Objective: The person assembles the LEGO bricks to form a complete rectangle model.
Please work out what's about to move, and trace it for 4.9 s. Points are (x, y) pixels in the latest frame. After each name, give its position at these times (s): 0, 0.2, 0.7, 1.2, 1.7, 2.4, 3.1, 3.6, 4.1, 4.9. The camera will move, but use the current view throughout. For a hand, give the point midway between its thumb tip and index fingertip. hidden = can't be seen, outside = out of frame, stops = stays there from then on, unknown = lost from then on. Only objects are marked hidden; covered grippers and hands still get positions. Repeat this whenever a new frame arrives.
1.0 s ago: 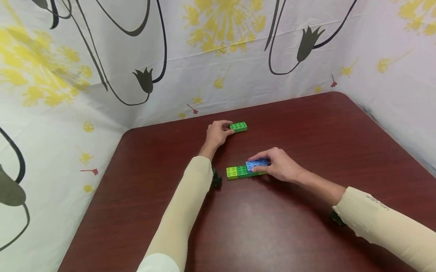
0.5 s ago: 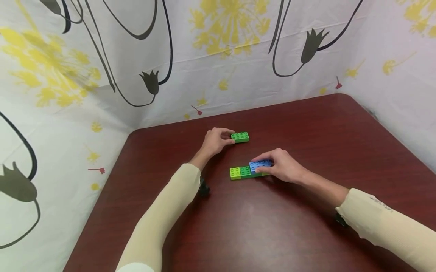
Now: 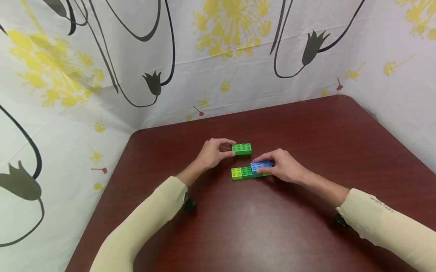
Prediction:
green LEGO brick: (241, 149) (240, 153) (239, 165) (241, 168) stops
left hand: (240, 149) (238, 153) (236, 165) stops
right hand: (259, 167) (259, 167) (259, 167) (259, 167) (259, 167) (251, 166) (250, 167) (250, 167) (251, 165) (268, 164)

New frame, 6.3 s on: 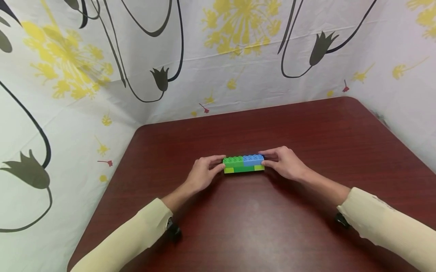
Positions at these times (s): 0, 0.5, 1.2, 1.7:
green LEGO brick: (234, 162) (232, 158) (232, 153) (233, 152)
blue, green and lime LEGO assembly: (247, 165) (244, 161) (243, 157) (244, 157)

